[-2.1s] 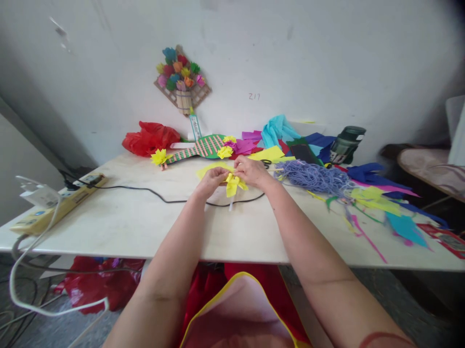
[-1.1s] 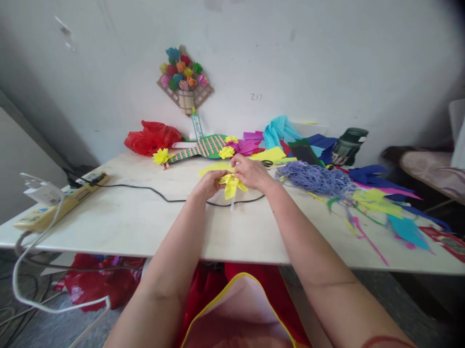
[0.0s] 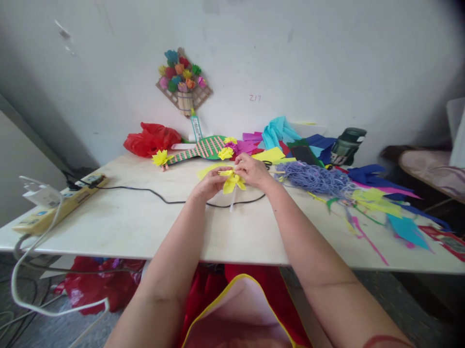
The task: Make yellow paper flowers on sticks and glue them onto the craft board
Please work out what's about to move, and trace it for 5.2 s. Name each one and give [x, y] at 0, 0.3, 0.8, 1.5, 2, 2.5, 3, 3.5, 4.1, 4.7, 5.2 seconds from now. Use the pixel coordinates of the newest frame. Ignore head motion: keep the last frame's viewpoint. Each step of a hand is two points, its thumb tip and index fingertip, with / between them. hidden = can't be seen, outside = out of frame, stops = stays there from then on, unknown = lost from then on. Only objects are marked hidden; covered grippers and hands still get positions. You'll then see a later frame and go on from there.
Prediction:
yellow paper flower: [232, 181] [233, 181] [233, 181] [233, 180] [232, 178] [228, 176] [227, 173] [224, 172] [221, 172] stops
white hot glue gun: hidden hidden [249, 180] [249, 180] [249, 180] [249, 180] [249, 180] [245, 177] [253, 168] [245, 160] [242, 165]
thin wooden stick: hidden hidden [230, 171] [240, 170] [246, 168] [253, 165] [267, 180] [296, 198] [296, 198] hidden hidden
left hand: [229, 177]/[231, 169] [227, 176]/[231, 170] [226, 176]/[230, 171] [229, 177]/[232, 171] [227, 176]/[228, 170] [223, 173]/[224, 168] [222, 171]/[222, 167] [220, 169]/[218, 165] stops
right hand: [235, 170]/[234, 174] [234, 170]/[233, 173] [236, 170]/[234, 169] [241, 171]/[239, 170] [244, 170]/[243, 172] [253, 168]/[253, 170] [270, 180]/[269, 179] [248, 182]/[248, 173] [254, 172]/[256, 169] [242, 171]/[251, 172] [239, 175]/[239, 168]

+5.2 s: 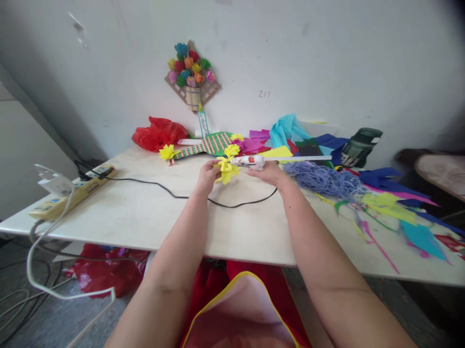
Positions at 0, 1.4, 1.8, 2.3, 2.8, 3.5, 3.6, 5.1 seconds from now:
yellow paper flower: [227, 170] [228, 172] [228, 172] [228, 169] [225, 168] [221, 161] [224, 161] [230, 167]
white hot glue gun: [251, 161] [248, 163] [249, 163] [258, 154] [254, 155] [258, 166] [257, 171] [261, 177]
left hand: [224, 166]/[222, 162] [226, 166]/[223, 163] [225, 166]/[222, 163] [223, 165]/[220, 161] [221, 164]/[218, 160] [214, 159]/[211, 154] [216, 160]/[214, 154] [224, 167]/[223, 161]
right hand: [246, 172]/[246, 166] [243, 172]/[245, 165] [244, 172]/[247, 166] [252, 162]/[256, 160] [248, 166]/[251, 165] [259, 173]/[260, 166] [259, 178]/[258, 171] unknown

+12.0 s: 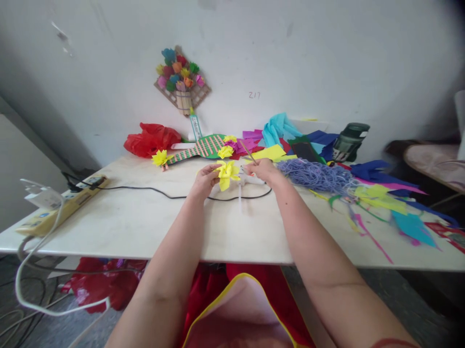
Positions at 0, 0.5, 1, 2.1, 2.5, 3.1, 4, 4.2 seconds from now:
thin wooden stick: [250, 157] [244, 154] [241, 158] [242, 156] [245, 156] [239, 161] stops
right hand: [244, 167]/[247, 172] [240, 169]/[241, 169] [239, 169]/[241, 172] [239, 165]/[241, 172] [239, 171]/[239, 169] [237, 171]/[234, 168] stops

